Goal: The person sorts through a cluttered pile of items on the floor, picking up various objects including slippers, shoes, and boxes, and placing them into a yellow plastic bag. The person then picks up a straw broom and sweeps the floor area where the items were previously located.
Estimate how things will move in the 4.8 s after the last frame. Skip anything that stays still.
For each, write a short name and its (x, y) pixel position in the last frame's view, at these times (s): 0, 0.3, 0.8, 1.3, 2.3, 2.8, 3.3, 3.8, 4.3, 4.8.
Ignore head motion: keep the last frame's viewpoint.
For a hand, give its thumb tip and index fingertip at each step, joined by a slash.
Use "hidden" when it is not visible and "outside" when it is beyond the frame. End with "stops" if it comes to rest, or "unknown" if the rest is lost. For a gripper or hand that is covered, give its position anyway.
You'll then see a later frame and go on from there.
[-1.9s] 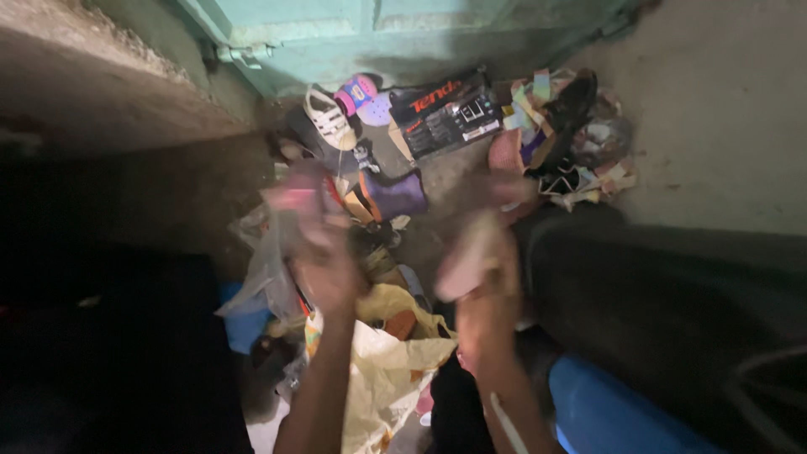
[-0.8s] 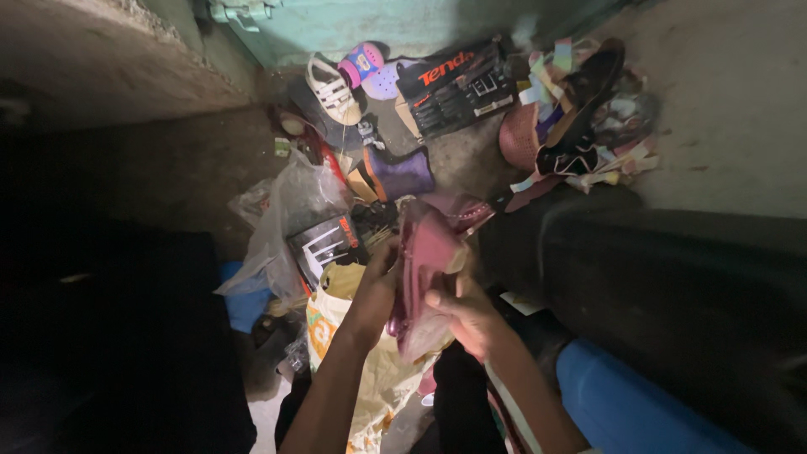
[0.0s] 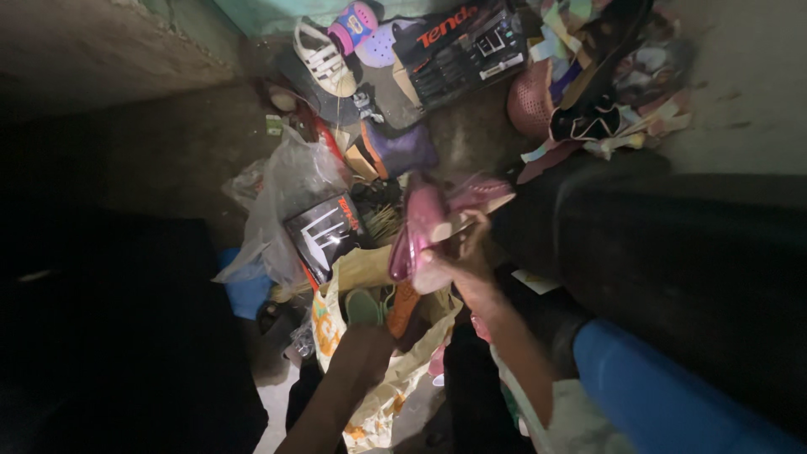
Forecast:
maroon heeled shoe: (405, 246) (377, 292) (390, 295) (391, 305) hidden hidden hidden hidden hidden hidden
maroon heeled shoe: (430, 233) (400, 285) (408, 295) (416, 299) hidden hidden hidden hidden hidden hidden
yellow plastic bag: (378, 347) (371, 343) (370, 346) (384, 353) (341, 375) (362, 325) (321, 386) (273, 347) (288, 348) (260, 283)
left hand: (381, 353)/(395, 352) (380, 359)/(400, 359) (389, 367)/(392, 364) (335, 319)/(326, 305) outside outside outside outside/(90, 417) outside/(6, 405) (72, 331)/(51, 270)
right hand: (428, 260)/(466, 212) (393, 333)/(415, 288) (424, 348)/(409, 320) (445, 303)/(445, 297) outside outside outside (291, 430)/(296, 387) (287, 402)/(311, 365) (344, 280)/(346, 256)

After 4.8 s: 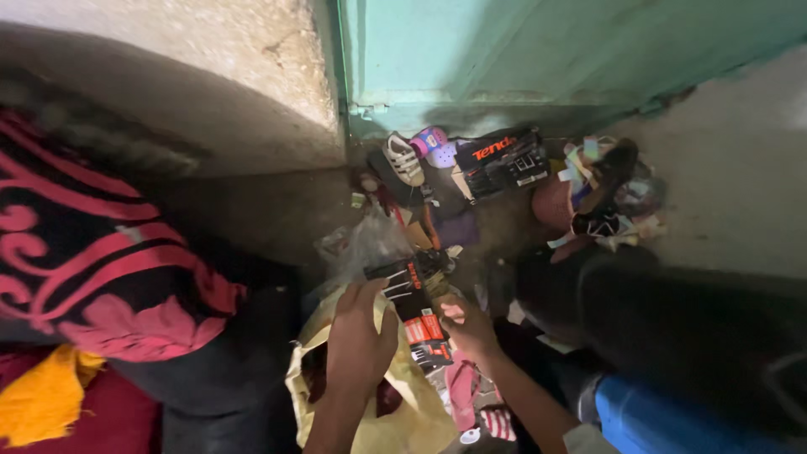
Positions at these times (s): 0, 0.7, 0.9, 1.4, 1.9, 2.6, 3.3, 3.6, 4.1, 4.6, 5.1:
white sneaker with black stripes: (403, 160) (403, 160) (403, 160) (398, 156) (425, 192) (445, 203) (442, 207) (486, 163) (467, 167) stops
lavender clog: (443, 155) (443, 155) (443, 155) (447, 183) (462, 201) (442, 220) (441, 228) (453, 211) stops
black sandal with tan insole: (388, 177) (388, 177) (388, 177) (388, 177) (388, 177) (388, 177) (394, 193) (400, 191) (405, 196) (406, 197) (420, 188)
left hand: (390, 311)/(381, 281) (440, 198)/(436, 187) (432, 182)/(428, 168) (438, 154)/(420, 146) (422, 178)/(414, 171) (419, 196)/(422, 190) (413, 184)/(420, 186) (418, 196)/(400, 190) (404, 191)/(409, 183) (406, 203)/(402, 193) (455, 194)/(420, 178)
right hand: (442, 318)/(442, 302) (476, 206)/(473, 201) (459, 170)/(457, 155) (453, 182)/(459, 170) (472, 187)/(474, 185) (443, 190)/(437, 183) (447, 189)/(443, 184) (475, 170)/(485, 146) (480, 215)/(483, 201) (494, 189)/(501, 182) (488, 191)/(472, 196)

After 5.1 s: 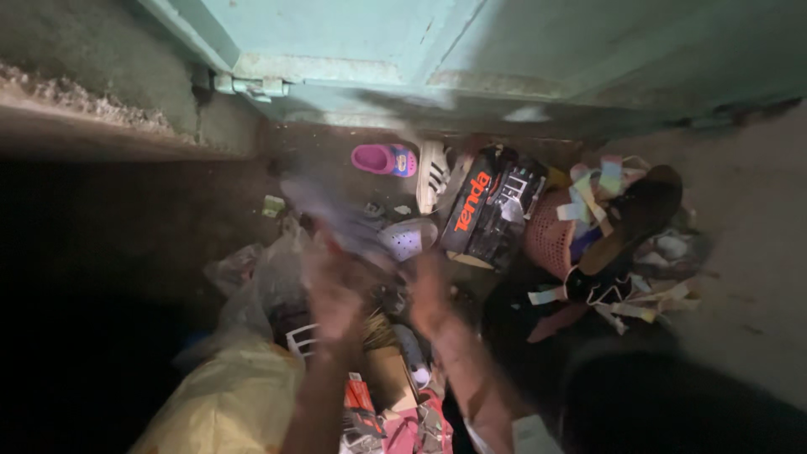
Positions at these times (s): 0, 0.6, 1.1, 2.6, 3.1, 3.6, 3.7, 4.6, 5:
yellow plastic bag: (227, 404) (227, 404) (227, 404) (227, 404) (227, 404) (227, 404) (227, 404) (227, 404) (286, 429)
white sneaker with black stripes: (432, 175) (432, 175) (432, 175) (432, 175) (407, 216) (445, 280) (398, 300) outside outside
lavender clog: (407, 238) (407, 238) (407, 238) (383, 242) (340, 270) (308, 279) (352, 276) outside outside
black sandal with tan insole: (340, 224) (379, 285) (630, 224) (680, 287) stops
left hand: (375, 265)/(322, 228) (326, 244)/(308, 221) (414, 267)/(398, 239) (388, 267)/(360, 229) (360, 270)/(330, 260) (295, 294)/(288, 285) (318, 320)/(310, 308) outside outside
right hand: (442, 242)/(421, 241) (412, 294)/(408, 271) (611, 261)/(649, 248) (411, 234)/(409, 222) (412, 201)/(413, 199) (463, 271)/(477, 251) (426, 291)/(422, 274) outside outside

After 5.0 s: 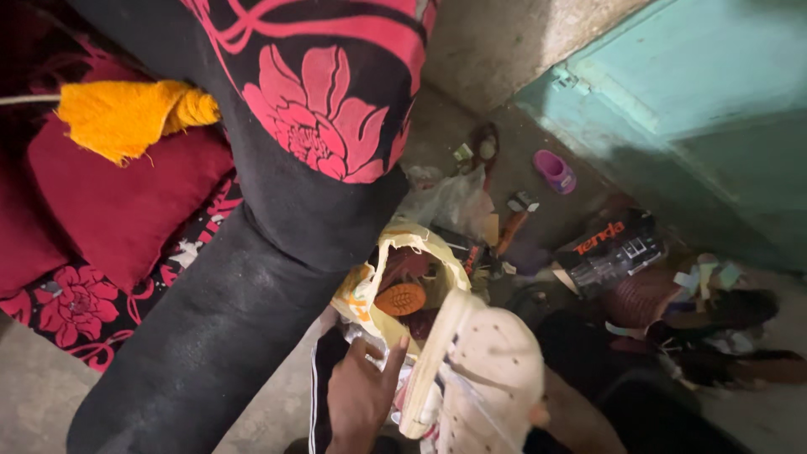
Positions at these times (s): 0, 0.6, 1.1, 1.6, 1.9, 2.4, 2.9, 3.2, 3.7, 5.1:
yellow plastic bag: (401, 296) (409, 318) (407, 308) (423, 281) (423, 281) (423, 281) (423, 281) (423, 281) (400, 292) (354, 265)
white sneaker with black stripes: (435, 359) (431, 277) stops
lavender clog: (489, 378) (400, 311) (395, 304) stops
lavender clog: (485, 315) (485, 315) (485, 315) (485, 315) (485, 315) (532, 273) (573, 275) (562, 289) (430, 331) hidden
left hand: (401, 345)/(373, 361) (384, 350)/(373, 351) (404, 315)/(389, 333) (545, 305)/(539, 307) (525, 308)/(523, 303) (530, 288)/(523, 274) (552, 292)/(539, 250) (484, 300)/(483, 285) (399, 305)/(400, 272) (543, 218)/(539, 210)
right hand: (526, 399)/(485, 351) (387, 339)/(404, 289) (469, 320)/(458, 298) (515, 324)/(510, 323) (497, 319)/(492, 318) (565, 276)/(562, 272) (573, 287)/(578, 270) (588, 284)/(582, 268) (450, 303)/(442, 288) (547, 249)/(549, 236)

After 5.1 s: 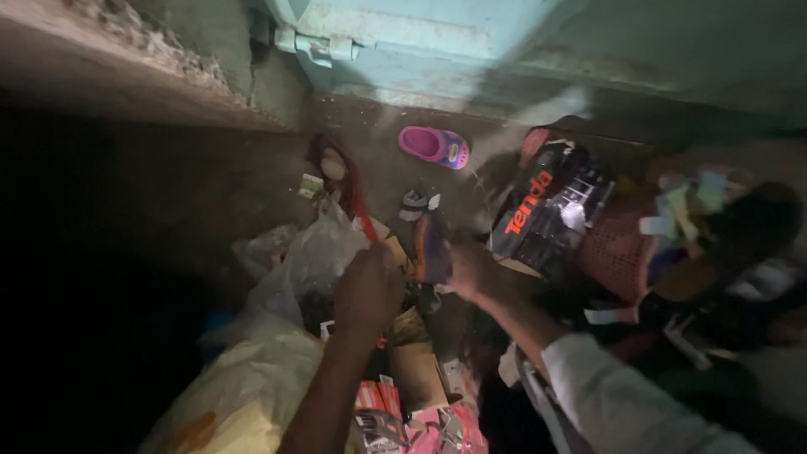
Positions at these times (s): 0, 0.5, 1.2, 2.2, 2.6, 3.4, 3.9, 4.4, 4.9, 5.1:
pink and blue child's clog: (434, 148) (458, 172) (454, 243) (420, 233) (403, 226) (431, 268) (377, 309) (362, 283) (385, 286) (362, 320)
black Tenda box: (552, 206) (552, 206) (552, 206) (481, 240) (462, 226) stops
small worn sneaker with pink lining: (536, 143) (536, 143) (536, 143) (536, 143) (539, 161) (516, 216) (453, 305) (379, 273) (389, 251) (380, 293)
left hand: (391, 271)/(385, 257) (365, 210)/(350, 170) (436, 249)/(407, 225) (410, 227)/(427, 226) (392, 219)/(407, 216) (409, 264)/(407, 251) (425, 359)/(418, 314) outside/(354, 412) outside/(321, 439) outside
right hand: (450, 271)/(448, 250) (459, 209)/(456, 199) (469, 242)/(473, 237) (464, 189)/(456, 177) (523, 156)/(521, 150) (516, 255)/(505, 238) (463, 340)/(475, 313) (400, 285)/(382, 284) (402, 256)/(386, 255) (408, 316)/(393, 298)

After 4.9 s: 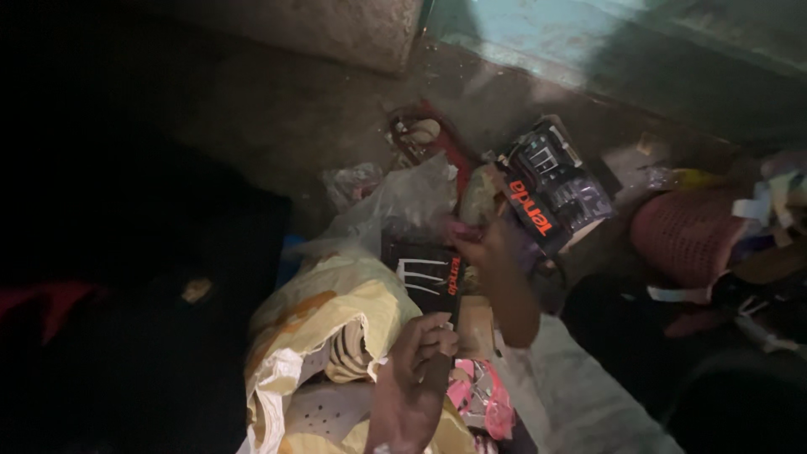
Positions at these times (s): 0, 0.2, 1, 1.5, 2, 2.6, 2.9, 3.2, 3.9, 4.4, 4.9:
yellow plastic bag: (328, 359) (328, 359) (367, 386) (369, 374) (356, 424) (650, 302) (737, 207) (692, 180) (685, 180) stops
white sneaker with black stripes: (349, 353) (349, 353) (349, 353) (349, 353) (360, 453) outside outside hidden hidden hidden hidden
lavender clog: (313, 366) (313, 366) hidden hidden outside hidden hidden hidden hidden hidden hidden
pink and blue child's clog: (464, 231) (466, 243) (363, 452) outside outside outside outside hidden hidden hidden hidden
black and orange Tenda box: (426, 277) (426, 277) (426, 277) (426, 277) (426, 277) (426, 277) (426, 277) (426, 277) (441, 299) (422, 360) (410, 337)
small worn sneaker with pink lining: (480, 195) (497, 215) outside outside outside outside outside hidden hidden hidden hidden
purple boot with orange sole: (510, 241) (510, 241) (510, 241) (510, 241) (510, 241) (510, 241) (510, 241) (510, 241) (510, 241) (496, 227) (503, 216)
left hand: (447, 347)/(444, 321) (443, 399)/(456, 367) outside outside outside unknown
right hand: (484, 206)/(467, 204) (507, 247)/(489, 232) outside/(380, 448) (450, 442)/(459, 401) outside outside outside outside (524, 275)/(514, 252) (507, 221)/(504, 204) (501, 234)/(509, 201)

